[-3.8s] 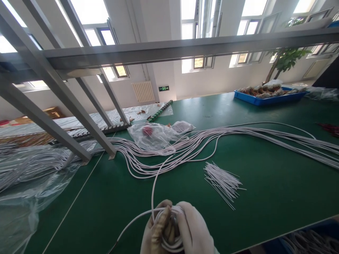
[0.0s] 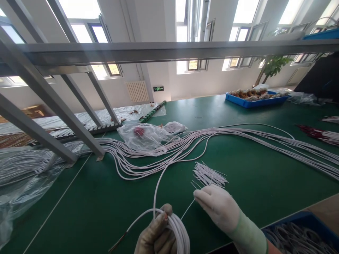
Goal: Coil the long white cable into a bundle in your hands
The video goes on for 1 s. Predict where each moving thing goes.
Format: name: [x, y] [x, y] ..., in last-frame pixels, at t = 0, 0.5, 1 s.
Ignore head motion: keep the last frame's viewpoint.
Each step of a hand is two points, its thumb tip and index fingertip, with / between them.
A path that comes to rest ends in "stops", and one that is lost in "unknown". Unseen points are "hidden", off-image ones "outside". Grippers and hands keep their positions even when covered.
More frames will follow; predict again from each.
white twist tie: [188, 209] [177, 235] [169, 234]
right hand: [197, 197]/[194, 199] [189, 211]/[184, 215] [173, 246]/[173, 205]

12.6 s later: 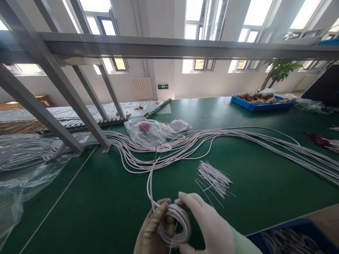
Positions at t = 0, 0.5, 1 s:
right hand: [181, 244]/[175, 196] [177, 250]/[172, 196] [178, 221]/[173, 189]

